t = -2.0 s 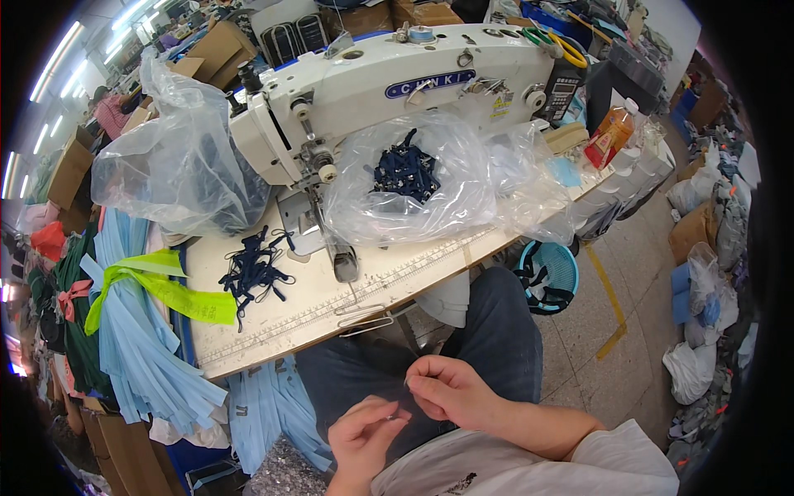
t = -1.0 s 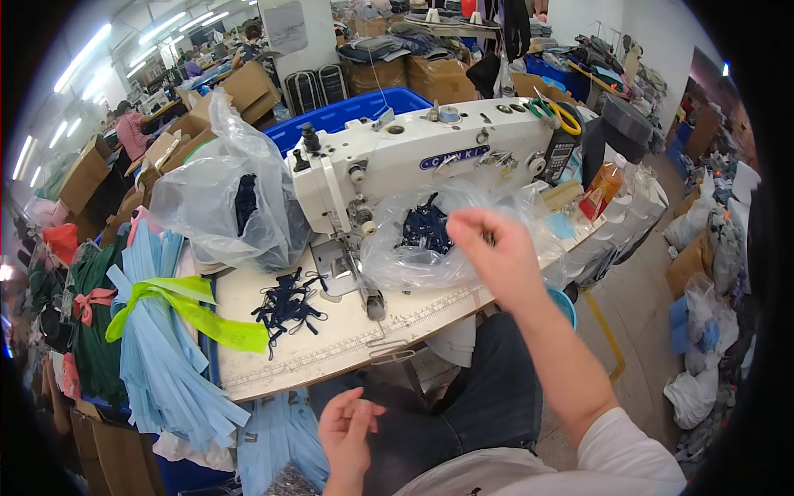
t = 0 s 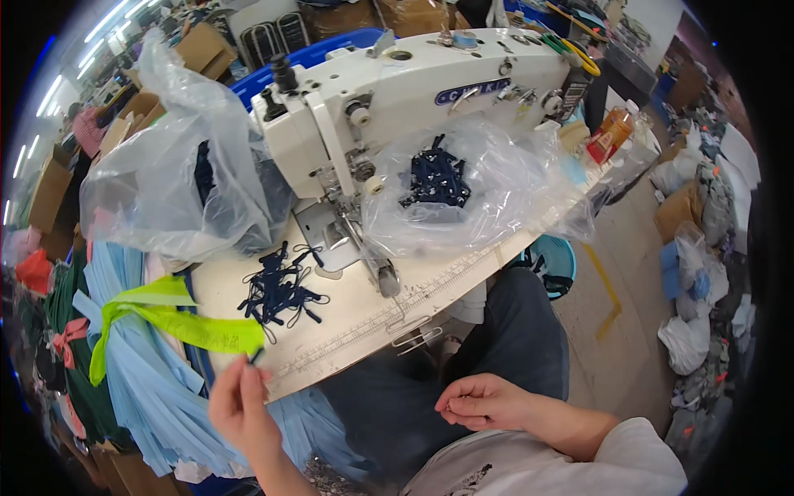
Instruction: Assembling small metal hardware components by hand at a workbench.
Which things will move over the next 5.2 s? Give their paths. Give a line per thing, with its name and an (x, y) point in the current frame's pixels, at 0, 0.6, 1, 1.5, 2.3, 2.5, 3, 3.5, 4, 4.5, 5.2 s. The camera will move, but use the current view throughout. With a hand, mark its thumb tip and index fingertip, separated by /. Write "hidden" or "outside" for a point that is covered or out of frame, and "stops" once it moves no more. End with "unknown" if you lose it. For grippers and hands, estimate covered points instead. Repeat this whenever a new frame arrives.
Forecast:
handful of metal zipper sliders: (490, 409) (490, 422) (490, 433) (519, 409) (517, 409) (516, 415) (504, 416) (499, 413) (496, 407) (502, 412) (504, 412)
navy cord zipper pull: (256, 356) (338, 397) (399, 419) (458, 433) (485, 435) (484, 434) (472, 434) (468, 429) stops
small metal zipper slider: hidden hidden hidden (496, 422) (500, 421) (492, 425) (477, 430) (468, 427) (468, 440) hidden hidden
left hand: (252, 372)/(248, 362) (377, 438)/(380, 426) (420, 427)/(424, 419) (447, 429)/(445, 420) (479, 438)/(480, 434) (476, 440)/(476, 437) (464, 442)/(465, 437) (468, 437)/(466, 424) (468, 442)/(463, 436) (463, 439)/(461, 430) (468, 436)/(464, 428)
right hand: (456, 402)/(438, 408) (443, 457)/(428, 461) (479, 444)/(464, 449) (507, 417)/(488, 423) (508, 417)/(486, 422) (500, 425)/(478, 426) (486, 432)/(471, 426) (480, 423)/(467, 425) (479, 411)/(473, 417) (483, 418)/(473, 422) (481, 426)/(478, 421)

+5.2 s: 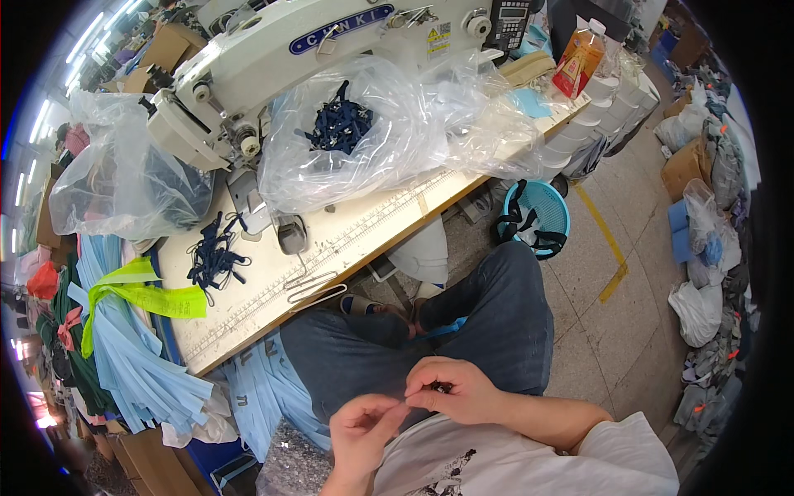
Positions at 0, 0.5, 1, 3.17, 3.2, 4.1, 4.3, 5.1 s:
handful of metal zipper sliders: (442, 387) (437, 387) (440, 369) hidden hidden (430, 383) (431, 382) (440, 390)
navy cord zipper pull: hidden hidden hidden (188, 313) (185, 322) (392, 403) (394, 404) (391, 395)
left hand: (401, 410)/(396, 400) (398, 405)/(389, 397) (395, 411)/(388, 399) (205, 329)/(202, 337) (202, 337)/(200, 345) (387, 409)/(386, 401) stops
right hand: (414, 401)/(411, 394) (410, 399)/(403, 392) (417, 372)/(410, 375) (416, 369)/(408, 374) (416, 369)/(407, 373) (421, 396)/(405, 391) (417, 393)/(400, 389) (408, 398)/(392, 388)

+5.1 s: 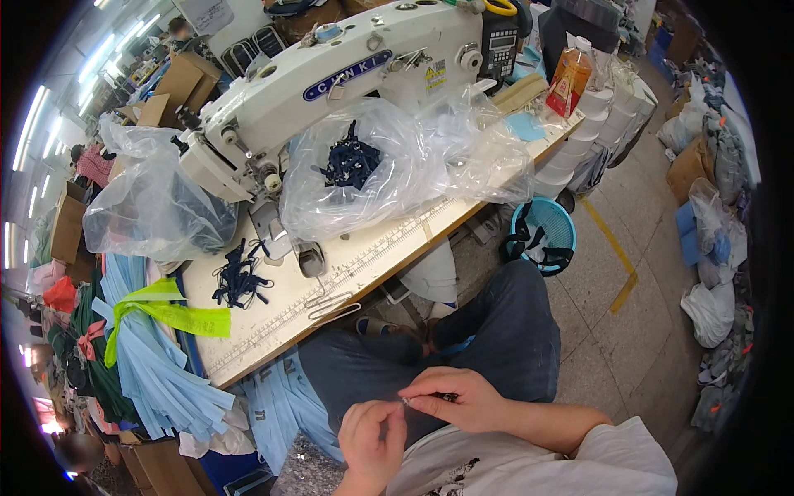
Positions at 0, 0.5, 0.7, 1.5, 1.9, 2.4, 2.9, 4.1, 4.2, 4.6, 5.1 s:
handful of metal zipper sliders: (447, 397) (444, 402) (443, 396) (440, 380) (442, 378) (443, 389) (442, 395) (432, 378) (428, 369) (428, 246) hidden
small metal zipper slider: (406, 399) (404, 398) (404, 398) (401, 405) (405, 402) (409, 398) hidden (397, 412) (390, 407) hidden hidden
left hand: (401, 413)/(397, 409) (397, 408)/(396, 407) (399, 407)/(396, 405) (401, 409)/(395, 404) (414, 420)/(407, 407) (409, 410)/(402, 400) (402, 407)/(397, 399) (403, 419)/(392, 405) (397, 415)/(383, 397) (319, 389)/(316, 382) (253, 311)/(246, 308)
right hand: (417, 405)/(403, 395) (416, 406)/(404, 394) (415, 404)/(403, 392) (420, 387)/(414, 391) (423, 384)/(417, 386) (418, 397)/(416, 393) (415, 407)/(417, 397) (408, 379)/(400, 383) (403, 370)/(395, 374) (399, 221)/(391, 223) (424, 381)/(417, 391)

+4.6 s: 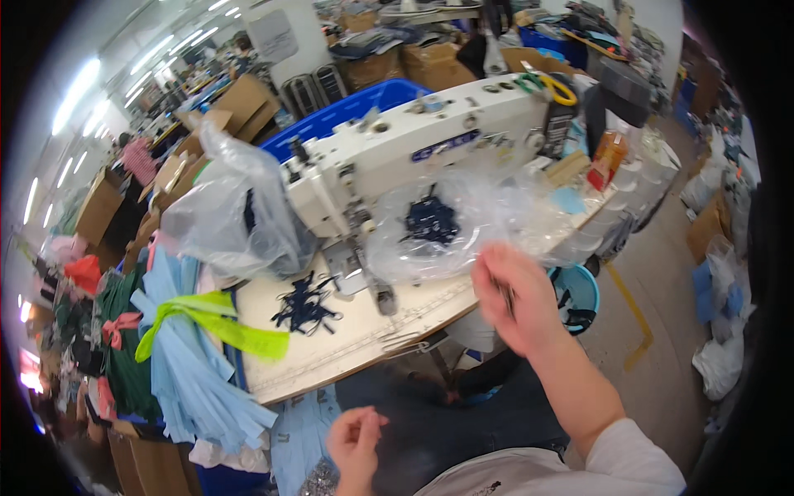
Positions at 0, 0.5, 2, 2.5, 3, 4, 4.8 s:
handful of metal zipper sliders: (505, 295) hidden (489, 420) (492, 420) (492, 421) (493, 415) (497, 416)
navy cord zipper pull: hidden hidden (452, 438) (455, 432) (457, 427) (465, 424) (459, 428)
left hand: (372, 414)/(369, 408) (314, 335)/(307, 331) (442, 441)/(443, 435) (448, 446)/(451, 436) (454, 438)/(454, 432) (459, 450)/(455, 436) (454, 440)/(453, 430)
right hand: (485, 273)/(477, 274) (465, 415)/(457, 424) (473, 424)/(459, 426) (471, 429)/(460, 426) (467, 429)/(459, 424) (473, 422)/(466, 414) (472, 430)/(469, 412)

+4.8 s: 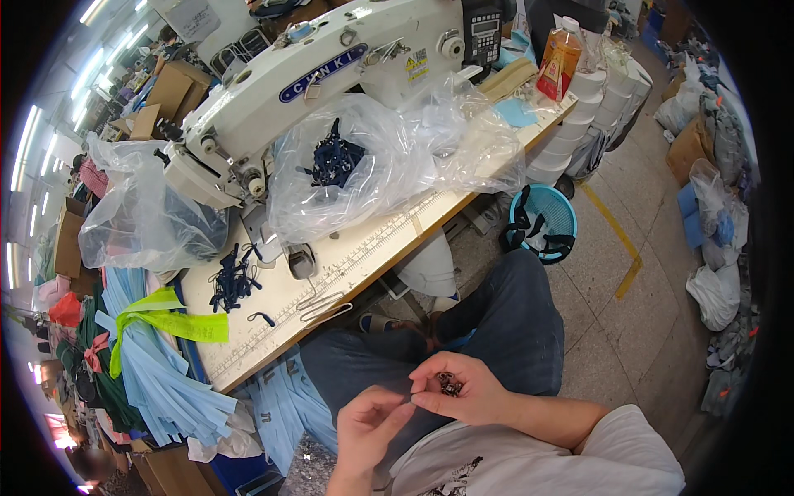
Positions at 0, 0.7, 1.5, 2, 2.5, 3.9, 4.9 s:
handful of metal zipper sliders: (449, 383) (445, 379) (425, 363) hidden hidden (448, 380) (446, 385)
navy cord zipper pull: (408, 398) (410, 392) (390, 403) hidden hidden hidden hidden
navy cord zipper pull: (263, 319) (263, 319) (263, 319) (263, 319) (270, 313) hidden (400, 401)
small metal zipper slider: (408, 398) (399, 402) (388, 407) hidden hidden hidden hidden
left hand: (408, 411)/(403, 400) (408, 405)/(400, 398) (387, 414)/(384, 396) (294, 370)/(289, 359) (259, 327)/(253, 323) (386, 402)/(382, 388) (403, 408)/(395, 402)
right hand: (421, 400)/(414, 381) (421, 388)/(412, 390) (396, 366)/(389, 373) (335, 135)/(334, 148) (424, 369)/(414, 382) (424, 399)/(415, 390) (418, 405)/(413, 396)

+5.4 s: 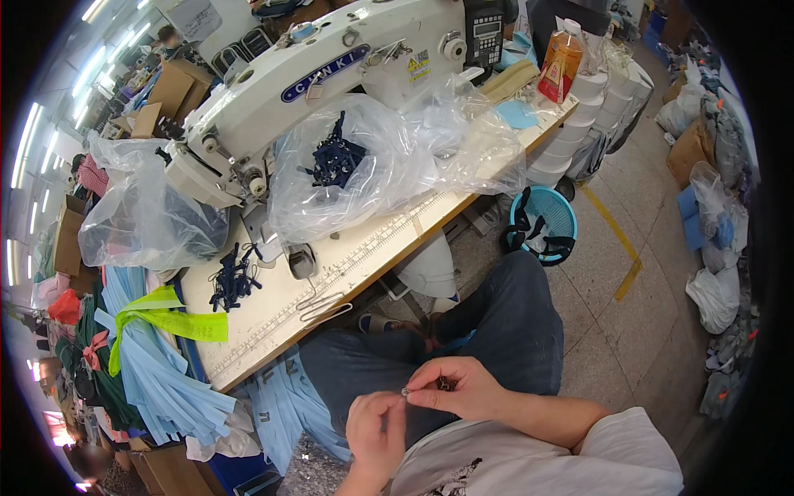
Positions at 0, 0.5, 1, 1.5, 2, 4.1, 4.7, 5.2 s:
small metal zipper slider: (404, 392) (404, 392) (404, 397) (406, 397) (400, 414) hidden (401, 396) (406, 405)
right hand: (416, 400)/(410, 391) (416, 401)/(409, 391) (416, 403)/(406, 393) (418, 401)/(407, 393) (418, 386)/(410, 383) (416, 395)/(408, 387) (414, 402)/(406, 395) (424, 372)/(414, 375)

